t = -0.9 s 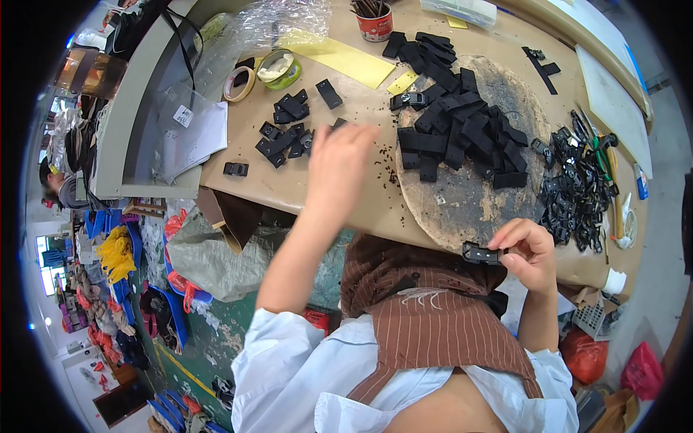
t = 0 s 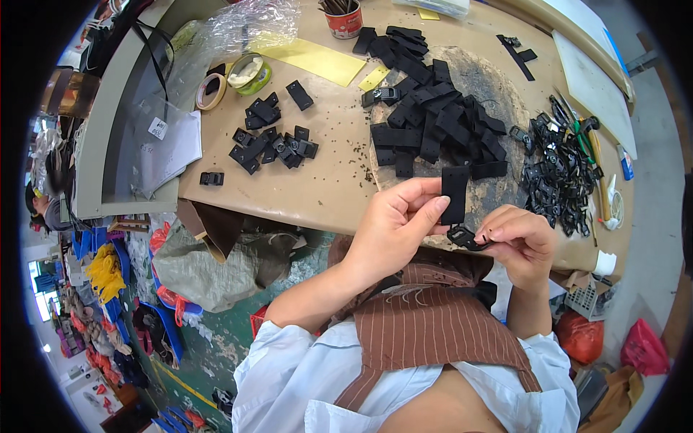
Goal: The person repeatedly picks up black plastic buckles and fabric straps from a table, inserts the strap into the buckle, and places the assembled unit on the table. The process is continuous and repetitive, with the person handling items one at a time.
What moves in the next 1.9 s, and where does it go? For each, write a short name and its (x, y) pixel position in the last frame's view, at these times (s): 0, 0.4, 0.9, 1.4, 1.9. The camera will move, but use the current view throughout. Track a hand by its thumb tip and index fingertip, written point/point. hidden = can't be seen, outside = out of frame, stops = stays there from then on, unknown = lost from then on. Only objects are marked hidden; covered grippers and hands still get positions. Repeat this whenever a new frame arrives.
black plastic buckle: (467, 238) (463, 235) (470, 239) (465, 229) (460, 221)
black fabric strap: (454, 195) (469, 216) (467, 229) (463, 225) (453, 217)
left hand: (444, 201)/(450, 188) (447, 227)/(455, 207) (450, 244)/(463, 224) (447, 245)/(450, 230) (438, 222)/(438, 209)
right hand: (477, 254)/(491, 235) (475, 239)/(485, 225) (473, 243)/(481, 227) (470, 233)/(470, 215) (476, 225)/(477, 212)

